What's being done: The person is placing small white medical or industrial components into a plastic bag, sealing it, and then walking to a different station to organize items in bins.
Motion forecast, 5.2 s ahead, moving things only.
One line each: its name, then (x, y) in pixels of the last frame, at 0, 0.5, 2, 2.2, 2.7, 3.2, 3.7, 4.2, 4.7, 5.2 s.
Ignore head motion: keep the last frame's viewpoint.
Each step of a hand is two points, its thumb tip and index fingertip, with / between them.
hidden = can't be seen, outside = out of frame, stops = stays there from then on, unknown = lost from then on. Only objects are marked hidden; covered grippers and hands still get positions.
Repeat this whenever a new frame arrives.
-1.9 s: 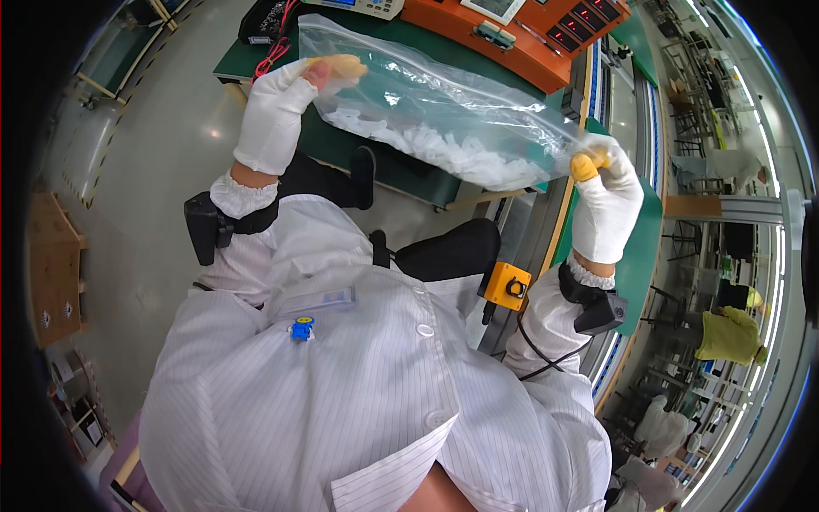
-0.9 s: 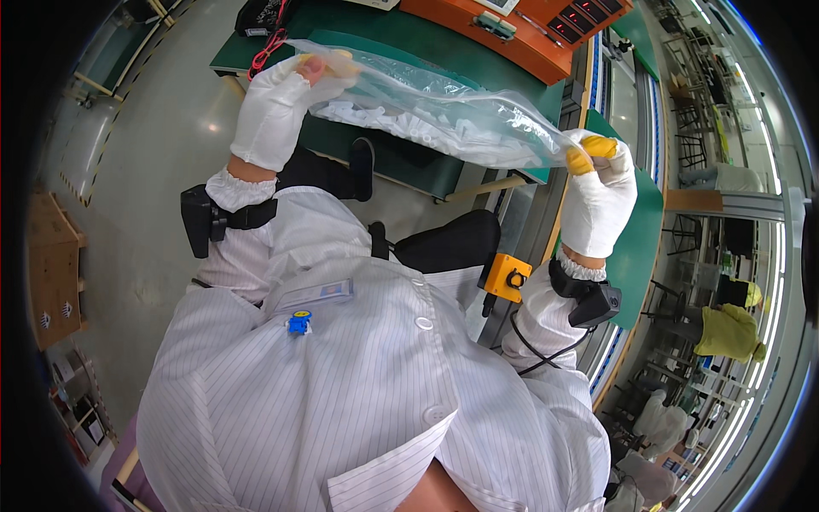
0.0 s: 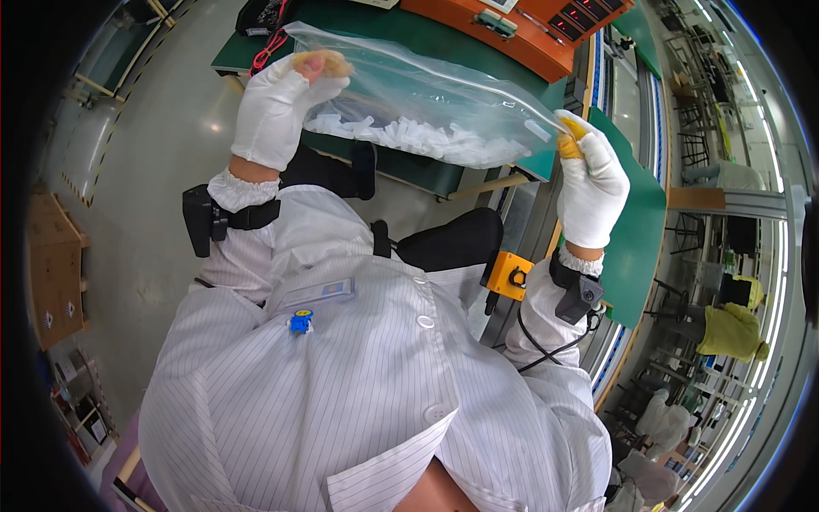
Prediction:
clear zip bag of small white parts: (429, 109) (478, 166) (470, 168) (474, 173) (479, 176) (489, 183) (462, 210) (448, 219) (411, 186) (411, 192)
left hand: (306, 62)/(328, 58) (449, 145)/(457, 87) (466, 154)/(454, 145) (469, 153)/(462, 141) (479, 159)/(468, 141) (478, 159)/(476, 141) (475, 172)/(470, 162) (449, 192)/(453, 172) (367, 172)/(371, 166) (380, 172)/(376, 163)
right hand: (556, 136)/(561, 129) (519, 147)/(522, 131) (507, 164)/(512, 155) (502, 163)/(508, 150) (506, 160)/(515, 155) (508, 153)/(516, 150) (467, 198)/(480, 182) (459, 203)/(463, 190) (457, 189)/(464, 184) (452, 204)/(455, 195)

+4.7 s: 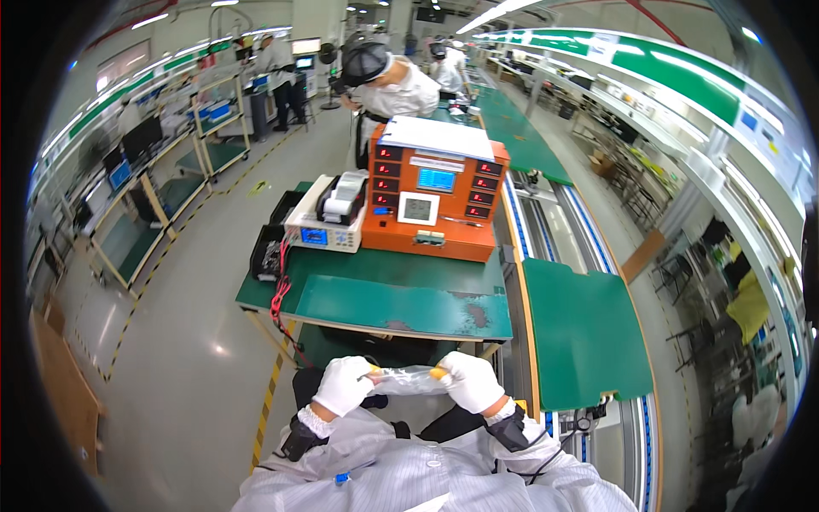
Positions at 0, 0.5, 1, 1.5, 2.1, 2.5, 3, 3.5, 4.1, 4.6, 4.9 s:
clear zip bag of small white parts: (407, 381) (409, 386) (412, 384) (411, 383) (414, 385) (416, 383) (412, 380) (423, 363) (422, 400) (438, 383) (497, 345)
left hand: (375, 380)/(377, 375) (384, 378)/(379, 373) (389, 376)/(390, 370) (385, 375)/(388, 371) (391, 376)/(390, 373) (392, 375)/(391, 372) (378, 373)/(374, 371) (363, 355)/(366, 356) (429, 378)/(426, 371) (413, 358)/(407, 329) (427, 394)/(423, 353)
right hand: (438, 374)/(442, 369) (440, 385)/(440, 379) (438, 392)/(444, 386) (435, 391)/(444, 387) (438, 387)/(446, 381) (446, 380)/(448, 377) (455, 374)/(456, 367) (474, 349)/(475, 345) (420, 405)/(425, 368) (463, 369)/(464, 366) (523, 329)/(497, 321)

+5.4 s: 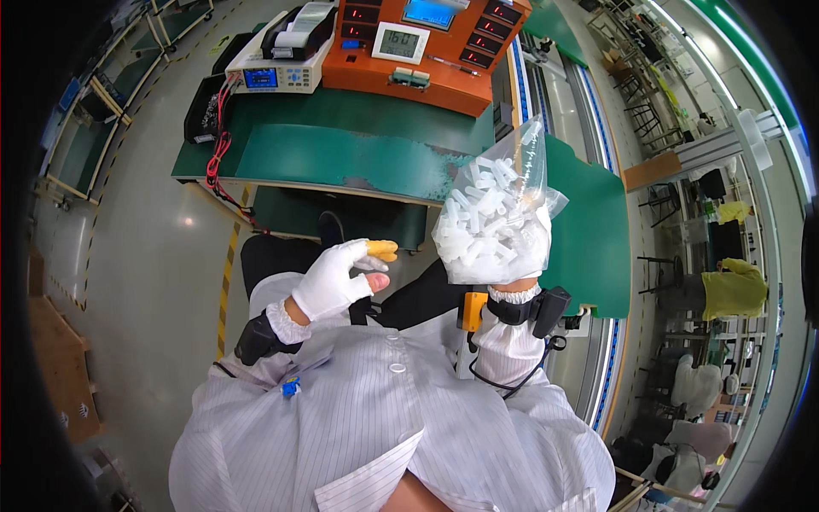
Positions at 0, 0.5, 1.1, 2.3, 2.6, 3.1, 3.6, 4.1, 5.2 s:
clear zip bag of small white parts: (496, 218) (414, 242) (401, 239) (379, 201) (378, 204) (367, 234) (371, 243) (347, 211) (250, 72)
left hand: (386, 279)/(390, 246) (415, 322)/(397, 216) (406, 288)/(392, 228) (376, 272)/(355, 187) (330, 241)/(331, 182) (290, 227)/(311, 183) (322, 257)/(334, 207) (303, 258)/(323, 165) (232, 84)/(225, 57)
right hand: (532, 202)/(502, 181) (456, 236)/(465, 219) (442, 237)/(451, 229) (404, 263)/(413, 224) (408, 263)/(417, 231) (399, 293)/(399, 258) (397, 285)/(407, 240) (383, 243)/(395, 196) (260, 83)/(275, 59)

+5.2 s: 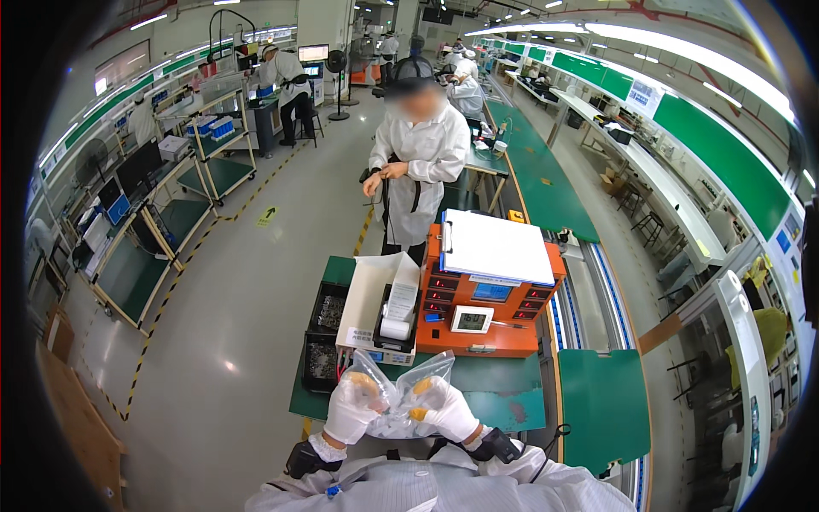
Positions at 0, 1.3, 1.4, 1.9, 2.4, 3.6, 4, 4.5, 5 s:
clear zip bag of small white parts: (398, 402) (168, 492) (156, 502) hidden hidden hidden hidden hidden hidden
left hand: (384, 407)/(370, 383) (170, 511)/(153, 497) outside unknown
right hand: (411, 414)/(414, 393) (186, 501)/(170, 479) (167, 504)/(163, 492) unknown

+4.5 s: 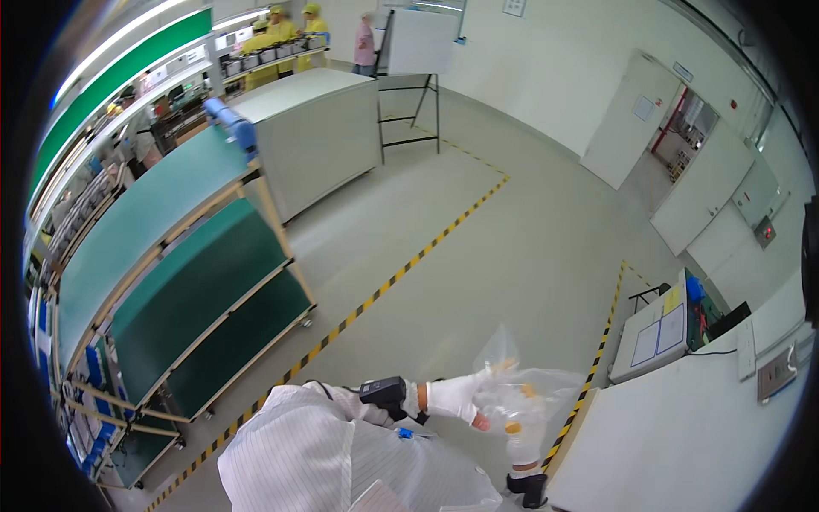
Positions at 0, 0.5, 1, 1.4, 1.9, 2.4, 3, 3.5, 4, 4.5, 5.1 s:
clear zip bag of small white parts: (514, 390) (635, 292) (652, 222) (657, 199) (671, 187) (669, 171) (672, 160) (671, 160) (670, 154) (668, 147) (676, 152)
left hand: (486, 427)/(510, 368) (631, 292)/(637, 278) (652, 222)/(649, 215) (658, 199)/(655, 201) (672, 180)/(669, 183) (668, 170)/(669, 171) (672, 157)/(670, 158) (671, 157)/(670, 158) (671, 151)/(669, 152) (668, 146)/(667, 147) (675, 150)/(675, 151)
right hand: (506, 413)/(517, 395) (633, 311)/(630, 306) (653, 231)/(651, 227) (661, 209)/(662, 214) (672, 194)/(670, 195) (672, 173)/(670, 174) (674, 165)/(673, 165) (671, 160)/(669, 162) (671, 155)/(668, 155) (668, 146)/(668, 146) (676, 152)/(676, 153)

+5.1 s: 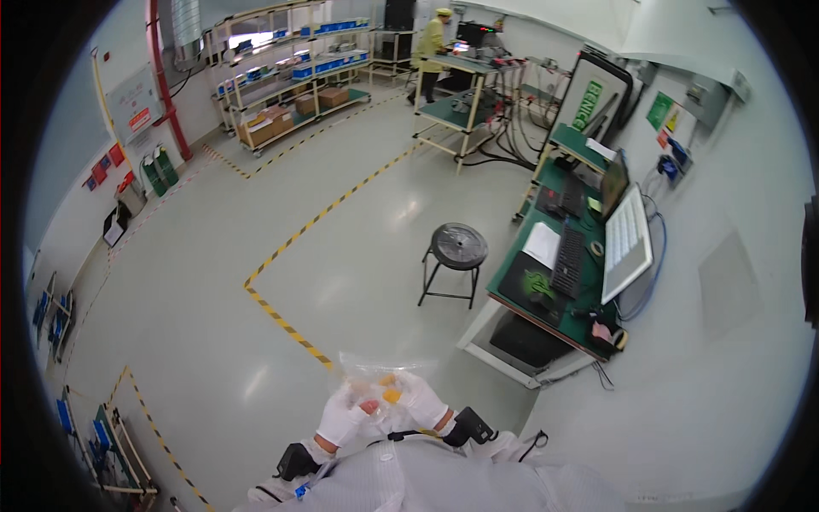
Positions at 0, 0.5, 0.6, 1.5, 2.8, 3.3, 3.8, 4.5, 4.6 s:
clear zip bag of small white parts: (381, 388) (285, 299) (266, 287) (201, 186) (240, 159) (307, 141) (381, 117) (468, 108) (474, 111)
left hand: (375, 405)/(369, 386) (284, 310)/(282, 308) (262, 295)/(262, 295) (197, 187)/(199, 192) (236, 162)/(244, 162) (303, 139)/(318, 137) (383, 114)/(385, 110) (465, 107)/(465, 108) (471, 110)/(472, 111)
right hand: (382, 395)/(380, 383) (292, 295)/(294, 295) (273, 284)/(277, 285) (206, 185)/(208, 187) (237, 154)/(241, 155) (308, 142)/(313, 143) (388, 118)/(391, 119) (467, 108)/(469, 113) (474, 109)/(474, 114)

